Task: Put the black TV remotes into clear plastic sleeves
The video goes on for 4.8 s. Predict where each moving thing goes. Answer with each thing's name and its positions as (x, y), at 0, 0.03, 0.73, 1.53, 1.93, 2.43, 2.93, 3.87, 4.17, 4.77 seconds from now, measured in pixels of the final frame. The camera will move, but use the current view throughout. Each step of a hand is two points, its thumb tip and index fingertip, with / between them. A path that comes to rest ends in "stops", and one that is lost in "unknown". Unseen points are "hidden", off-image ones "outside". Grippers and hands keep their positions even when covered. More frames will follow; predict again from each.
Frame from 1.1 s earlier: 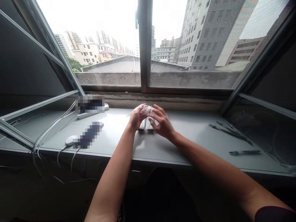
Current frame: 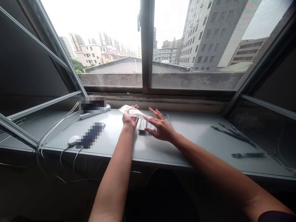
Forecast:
clear plastic sleeve: (133, 112) (133, 112) (137, 117) (137, 116) (136, 116) (133, 110) (125, 112) (120, 113) (125, 113) (127, 115)
black TV remote: (137, 123) (137, 123) (137, 123) (137, 123) (137, 123) (137, 123) (137, 123) (141, 118) (155, 118) (155, 116)
left hand: (129, 109)/(133, 105) (129, 109)/(133, 105) (124, 112)/(127, 107) (124, 112)/(128, 107) (122, 112)/(125, 107) (113, 109)/(124, 106) (126, 107)/(125, 106) (119, 107)/(117, 103) (128, 109)/(127, 107) (129, 110)/(130, 108)
right hand: (146, 130)/(142, 117) (146, 130)/(141, 117) (148, 128)/(142, 118) (149, 126)/(144, 117) (150, 124)/(144, 117) (151, 121)/(147, 110) (141, 126)/(137, 117) (145, 117)/(136, 120) (156, 122)/(151, 120) (157, 121)/(157, 108)

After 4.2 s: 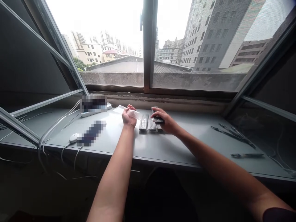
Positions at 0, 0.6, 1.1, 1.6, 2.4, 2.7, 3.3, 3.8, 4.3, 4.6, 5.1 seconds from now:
clear plastic sleeve: (127, 112) (128, 114) (130, 113) (130, 113) (131, 116) (131, 115) (130, 114) (128, 112) (130, 112) (131, 111) (133, 111)
black TV remote: (157, 117) (156, 115) (160, 115) (159, 117) (154, 126) (154, 126) (150, 119) (148, 125) (149, 121) stops
left hand: (129, 108)/(128, 106) (130, 109)/(131, 107) (129, 110)/(132, 106) (129, 110)/(131, 106) (125, 111)/(128, 109) (125, 111)/(128, 109) (123, 111)/(126, 108) (126, 108)/(128, 105) (127, 108)/(128, 104) (130, 108)/(132, 103) (133, 107)/(135, 103)
right hand: (157, 121)/(152, 119) (158, 120)/(158, 108) (162, 114)/(157, 115) (162, 115)/(158, 115) (154, 126)/(152, 122) (154, 127)/(151, 124) (153, 125)/(151, 118) (152, 125)/(149, 124) stops

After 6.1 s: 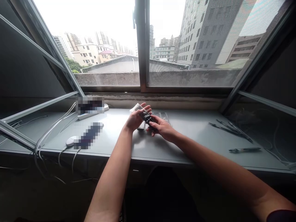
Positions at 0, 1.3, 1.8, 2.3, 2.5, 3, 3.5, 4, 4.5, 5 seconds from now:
clear plastic sleeve: (137, 109) (133, 109) (141, 105) (135, 107) (136, 103) (138, 100) (128, 109) (129, 105) (130, 107) (137, 105)
black TV remote: (147, 118) (140, 118) (146, 115) (143, 117) (144, 115) (146, 112) (139, 120) (140, 116) (139, 117) (143, 114)
left hand: (143, 110)/(144, 103) (134, 105)/(138, 104) (148, 111)/(152, 110) (139, 105)/(140, 104) (143, 106)/(143, 103) (150, 112)/(152, 107) (122, 105)/(130, 102) (128, 104)/(135, 101) (126, 104)/(131, 99) (140, 104)/(143, 102)
right hand: (149, 122)/(148, 116) (146, 127)/(146, 130) (148, 122)/(146, 124) (146, 125)/(146, 127) (147, 123)/(145, 125) (148, 121)/(146, 120) (145, 128)/(145, 131) (145, 126)/(145, 129) (145, 126)/(145, 129) (146, 122)/(145, 124)

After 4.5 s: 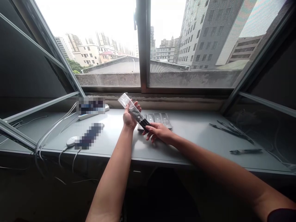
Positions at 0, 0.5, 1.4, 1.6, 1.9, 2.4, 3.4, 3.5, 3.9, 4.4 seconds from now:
clear plastic sleeve: (131, 108) (137, 105) (140, 111) (140, 115) (137, 117) (144, 115) (144, 118) (144, 117) (142, 119) (142, 121)
left hand: (127, 104)/(131, 100) (141, 105)/(144, 103) (142, 107)/(143, 104) (138, 106)/(141, 105) (135, 107)/(136, 104) (143, 107)/(146, 106) (140, 106)/(142, 104) (141, 106)/(144, 104) (137, 106)/(139, 103) (134, 106)/(137, 102)

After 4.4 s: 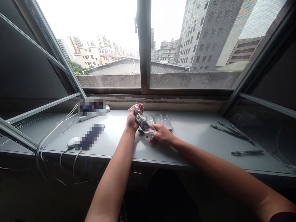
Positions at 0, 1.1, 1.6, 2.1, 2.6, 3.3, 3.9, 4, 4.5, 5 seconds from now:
clear plastic sleeve: (142, 122) (140, 118) (147, 123) (146, 118) (149, 120) (153, 115) (147, 113) (140, 109) (133, 116) (138, 123)
black TV remote: (141, 120) (137, 115) (146, 122) (146, 119) (148, 122) (152, 116) (146, 115) (140, 110) (133, 117) (137, 124)
left hand: (135, 107)/(137, 103) (130, 108)/(131, 102) (143, 108)/(147, 106) (142, 108)/(142, 111) (150, 111)/(154, 113) (153, 113)/(161, 115) (148, 111)/(154, 111) (141, 107)/(146, 105) (132, 114)/(134, 112) (137, 119)/(137, 116)
right hand: (145, 131)/(147, 133) (156, 115)/(148, 121) (145, 130)/(145, 136) (146, 129)/(145, 134) (148, 133)/(147, 137) (154, 126)/(150, 129) (156, 117)/(156, 117) (157, 117)/(156, 118) (156, 118)/(156, 120) (159, 117)/(157, 117)

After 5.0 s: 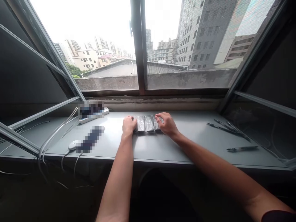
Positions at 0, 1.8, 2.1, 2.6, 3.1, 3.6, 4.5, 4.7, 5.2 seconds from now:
black remote in a clear sleeve: (162, 121) (162, 121) (162, 121) (164, 123) (163, 123) (161, 117) (152, 125) stops
right hand: (156, 118)/(155, 118) (152, 122)/(152, 121) (162, 113)/(161, 113) (160, 121)/(164, 115) (162, 123)/(164, 119) (162, 112)/(164, 112) (151, 125)/(154, 127) stops

